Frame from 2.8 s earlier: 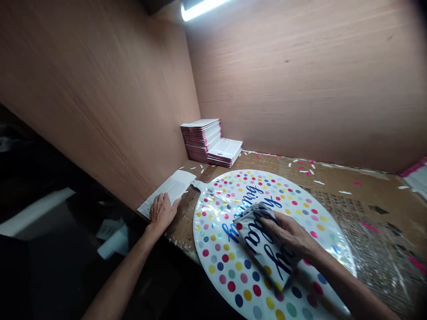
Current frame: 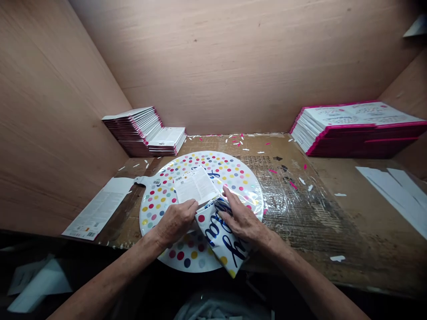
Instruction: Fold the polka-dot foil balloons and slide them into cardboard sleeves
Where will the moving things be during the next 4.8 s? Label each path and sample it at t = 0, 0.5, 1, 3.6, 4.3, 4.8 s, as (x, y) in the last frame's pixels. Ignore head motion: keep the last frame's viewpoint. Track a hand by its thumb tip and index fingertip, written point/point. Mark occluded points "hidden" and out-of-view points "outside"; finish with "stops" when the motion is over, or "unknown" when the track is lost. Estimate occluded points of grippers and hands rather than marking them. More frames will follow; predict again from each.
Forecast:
polka-dot foil balloon: (223, 236) (224, 229) (222, 227) hidden hidden hidden
white cardboard sleeve: (196, 189) (196, 184) (192, 184) (215, 204) (223, 199) (223, 221)
left hand: (192, 212)/(194, 215) (192, 202)/(194, 209) (190, 202)/(194, 207) (204, 206)/(201, 227) (210, 221)/(220, 201) (227, 219)/(229, 205)
right hand: (222, 215)/(221, 190) (216, 208)/(220, 204) (212, 199)/(213, 200) (224, 231)/(214, 226) (227, 226)/(226, 226) (239, 229)/(233, 228)

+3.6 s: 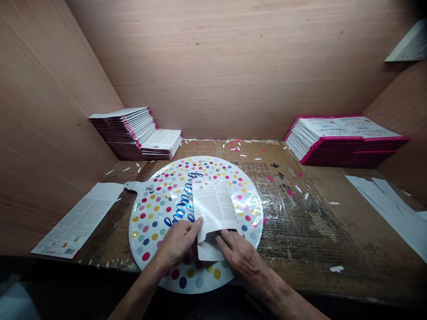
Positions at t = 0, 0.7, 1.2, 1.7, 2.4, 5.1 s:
white cardboard sleeve: (215, 213) (221, 206) (222, 230) (226, 232) (230, 230) (162, 140)
polka-dot foil balloon: (193, 220) (193, 220) (193, 220) (193, 220) (193, 220) (203, 211)
left hand: (205, 217)/(201, 241) (209, 231)/(219, 210) (227, 229)/(229, 214) (230, 234)/(234, 217) (240, 319)/(234, 277) (145, 224)/(146, 230)
right hand: (226, 244)/(215, 238) (228, 238)/(226, 236) (243, 242)/(236, 241) (228, 255)/(232, 253) (254, 299)/(246, 276) (132, 209)/(132, 205)

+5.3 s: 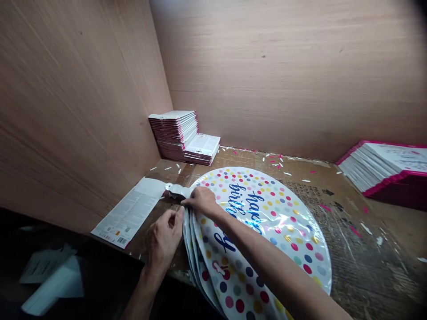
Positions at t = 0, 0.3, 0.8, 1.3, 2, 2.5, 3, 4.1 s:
polka-dot foil balloon: (257, 233) (259, 234) (254, 237) (262, 239) (266, 215) (258, 190) (258, 197) (250, 258)
left hand: (183, 211)/(182, 220) (191, 201)/(185, 201) (258, 226)/(247, 204) (263, 283)/(251, 295) (246, 220)/(247, 222) (231, 196)/(225, 192) (244, 203)/(235, 190) (226, 247)/(236, 242)
right hand: (186, 200)/(191, 203) (201, 197)/(202, 204) (277, 207)/(283, 218) (271, 224)/(269, 210) (293, 218)/(286, 222) (295, 193)/(297, 204) (279, 213)/(271, 202) (279, 265)/(262, 243)

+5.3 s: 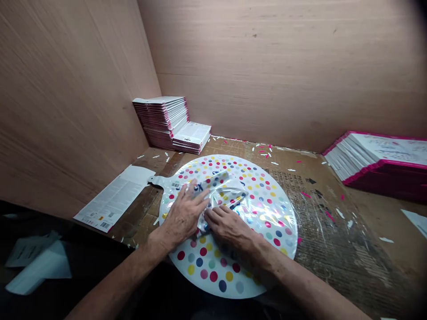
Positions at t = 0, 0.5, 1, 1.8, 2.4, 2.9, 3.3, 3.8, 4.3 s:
polka-dot foil balloon: (218, 203) (221, 214) (218, 206) (220, 203) (222, 234) (244, 237) (275, 268) (268, 264) (277, 269)
white cardboard sleeve: (116, 197) (116, 197) (116, 197) (116, 197) (116, 197) (115, 188) (225, 208) (235, 204) (234, 204)
right hand: (212, 224)/(206, 220) (235, 236)/(221, 226) (235, 204)/(228, 208) (223, 189)/(225, 186) (221, 214)/(225, 219) (242, 212)/(246, 220) (267, 234)/(270, 244) (264, 236)/(266, 244) (268, 240)/(268, 246)

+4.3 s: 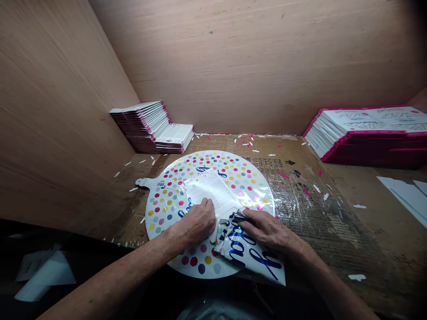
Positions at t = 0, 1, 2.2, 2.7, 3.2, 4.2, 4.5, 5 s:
polka-dot foil balloon: (250, 247) (228, 214) hidden (211, 218) hidden hidden hidden hidden
white cardboard sleeve: (212, 196) (208, 169) (210, 185) (192, 185) (209, 188) (232, 224) (234, 220) (241, 234)
left hand: (213, 219)/(212, 215) (211, 203)/(203, 186) (217, 206)/(210, 198) (182, 191)/(220, 187) (198, 192)/(223, 192) (233, 219)/(239, 207) (232, 219)/(238, 207) (239, 238)/(244, 229)
right hand: (241, 223)/(244, 229) (233, 192)/(238, 200) unknown

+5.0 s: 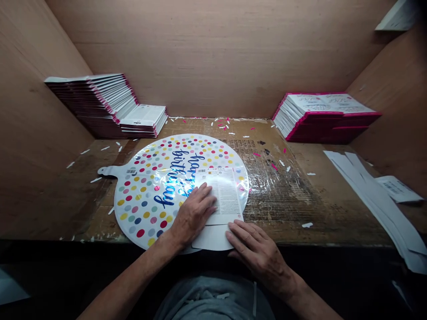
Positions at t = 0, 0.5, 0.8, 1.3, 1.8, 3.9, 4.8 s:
white cardboard sleeve: (218, 206) (216, 199) (220, 196) (198, 189) (173, 173) (132, 115) (132, 115)
polka-dot foil balloon: (181, 190) (181, 190) (181, 190) (181, 190) (181, 190) (188, 193) (192, 190)
left hand: (217, 212)/(222, 204) (215, 227)/(213, 232) (208, 218)/(204, 216) (198, 205)/(195, 201) (156, 182)/(160, 193) (163, 216)/(165, 205) (121, 183)/(123, 183)
right hand: (234, 253)/(230, 235) (232, 221)/(234, 228) (229, 235)/(226, 222) (210, 219)/(208, 213) (174, 200)/(178, 207) (126, 180)/(130, 181) (153, 159)/(157, 163)

